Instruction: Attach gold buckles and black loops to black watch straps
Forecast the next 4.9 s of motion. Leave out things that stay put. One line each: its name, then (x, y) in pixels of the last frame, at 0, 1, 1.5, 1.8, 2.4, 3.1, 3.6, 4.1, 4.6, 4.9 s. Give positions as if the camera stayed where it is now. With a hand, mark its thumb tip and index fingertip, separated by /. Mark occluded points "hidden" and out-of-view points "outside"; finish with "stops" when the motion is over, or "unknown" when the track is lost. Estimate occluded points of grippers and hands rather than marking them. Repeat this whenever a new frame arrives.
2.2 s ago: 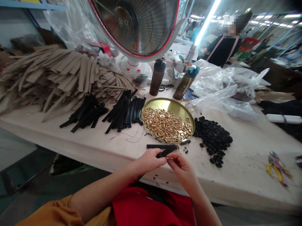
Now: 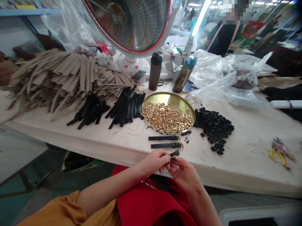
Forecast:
black watch strap with gold buckle: (173, 155) (174, 156) (175, 146) (172, 139) (169, 140) (173, 142) (175, 140) (177, 146) (175, 155) (175, 152)
left hand: (171, 158)/(169, 163) (172, 159)/(170, 161) (174, 147)/(175, 147) (171, 140)/(171, 143) (167, 143)/(166, 145) (174, 145)/(174, 147) (175, 141)/(176, 143) (176, 149)/(176, 154) (173, 156)/(172, 159) (172, 153)/(173, 158)
right hand: (175, 156)/(173, 159) (175, 157)/(176, 159) (182, 145)/(179, 145) (187, 123)/(187, 123) (188, 127)/(187, 127) (190, 137)/(191, 137) (184, 140)/(182, 141) (186, 143)/(181, 142) (180, 149)/(180, 152) (183, 148)/(178, 149)

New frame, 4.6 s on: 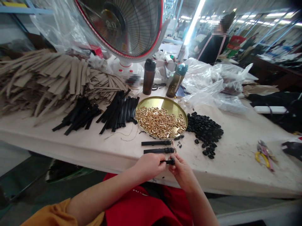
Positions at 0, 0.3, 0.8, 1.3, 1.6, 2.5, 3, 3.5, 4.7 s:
black watch strap with gold buckle: (168, 162) (168, 158) (168, 159) (169, 160) (170, 163) (166, 159) (169, 159) (162, 170) (160, 175)
left hand: (165, 163)/(165, 166) (164, 160)/(165, 165) (167, 161)/(168, 166) (169, 162)/(170, 167) (168, 165)/(167, 169) (163, 161)/(161, 158) (164, 160)/(163, 157) (164, 172)/(163, 169) (155, 177)/(160, 169)
right hand: (172, 155)/(172, 158) (175, 155)/(170, 155) (173, 157)/(170, 156) (174, 157)/(173, 156) (174, 160)/(173, 159) (174, 161)/(168, 163) (178, 159)/(169, 158) (168, 172)/(164, 172) (161, 171)/(163, 174)

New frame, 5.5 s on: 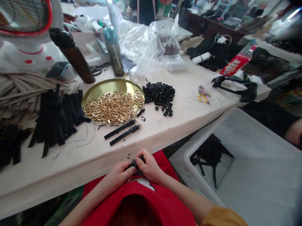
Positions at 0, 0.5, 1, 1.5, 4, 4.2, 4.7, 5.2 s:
black watch strap with gold buckle: (136, 164) (141, 194) (145, 209) (142, 210) hidden hidden hidden hidden
small black scraps: hidden hidden hidden hidden (140, 116) (140, 116) (138, 118) (136, 121)
left hand: (136, 168)/(134, 174) (141, 200)/(139, 206) (145, 223)/(144, 224) outside/(141, 224) outside (5, 148)/outside (104, 134)/(103, 126) (108, 136)/(104, 130)
right hand: (136, 160)/(137, 160) (142, 189)/(144, 190) (148, 199)/(145, 195) (145, 206)/(140, 198) (148, 125)/(149, 122) (148, 123)/(148, 119) (138, 122)/(137, 114) (136, 121)/(138, 119)

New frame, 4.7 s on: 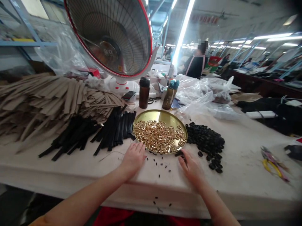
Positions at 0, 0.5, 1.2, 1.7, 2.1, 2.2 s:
round gold tray of buckles: (160, 132) (160, 132) (161, 131) (161, 128) (161, 125) (161, 125)
small black scraps: (179, 153) (176, 156) (170, 157) (170, 157) (168, 159) (169, 160)
left hand: (146, 156)/(147, 148) (149, 160)/(146, 151) (157, 158)/(159, 153) (156, 149)/(155, 149) (156, 148)/(156, 146) (158, 156)/(156, 149)
right hand: (181, 159)/(181, 150) (180, 158)/(180, 156) (185, 151)/(183, 145) (180, 151)/(181, 143) (174, 167)/(171, 154) (176, 166)/(175, 152)

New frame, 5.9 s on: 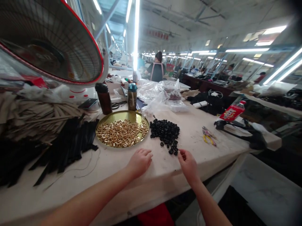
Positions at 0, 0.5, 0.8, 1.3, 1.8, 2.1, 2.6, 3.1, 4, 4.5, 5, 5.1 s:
left hand: (151, 160)/(154, 157) (163, 149)/(164, 142) (161, 148)/(161, 146) (156, 154)/(159, 151) (156, 151)/(157, 151) (156, 150)/(158, 149) (156, 150)/(157, 144) (155, 149)/(156, 143) (153, 147)/(155, 141) stops
right hand: (178, 155)/(179, 151) (168, 148)/(169, 145) (169, 150)/(168, 145) (160, 155)/(160, 151) (170, 145)/(169, 144) (167, 146)/(168, 142) (166, 143)/(166, 138) (163, 145)/(163, 140) (167, 151)/(165, 143) (162, 138)/(162, 133) (161, 137)/(160, 132) (160, 140)/(158, 135)

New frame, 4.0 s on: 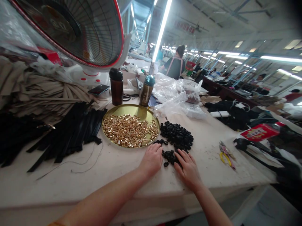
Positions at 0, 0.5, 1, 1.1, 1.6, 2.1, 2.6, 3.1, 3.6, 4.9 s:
pile of black loops: (176, 139) (176, 142) (177, 142) (177, 142) (176, 143) (176, 140) (174, 145) (174, 146) (173, 147) (176, 148)
right hand: (176, 162)/(175, 152) (173, 145)/(173, 138) (172, 144)/(171, 137) (170, 147)/(168, 140) (189, 150)/(189, 144) (167, 156)/(169, 143) (172, 130)/(173, 126) (181, 150)/(183, 141) (181, 141)/(182, 136) (172, 143)/(171, 135)

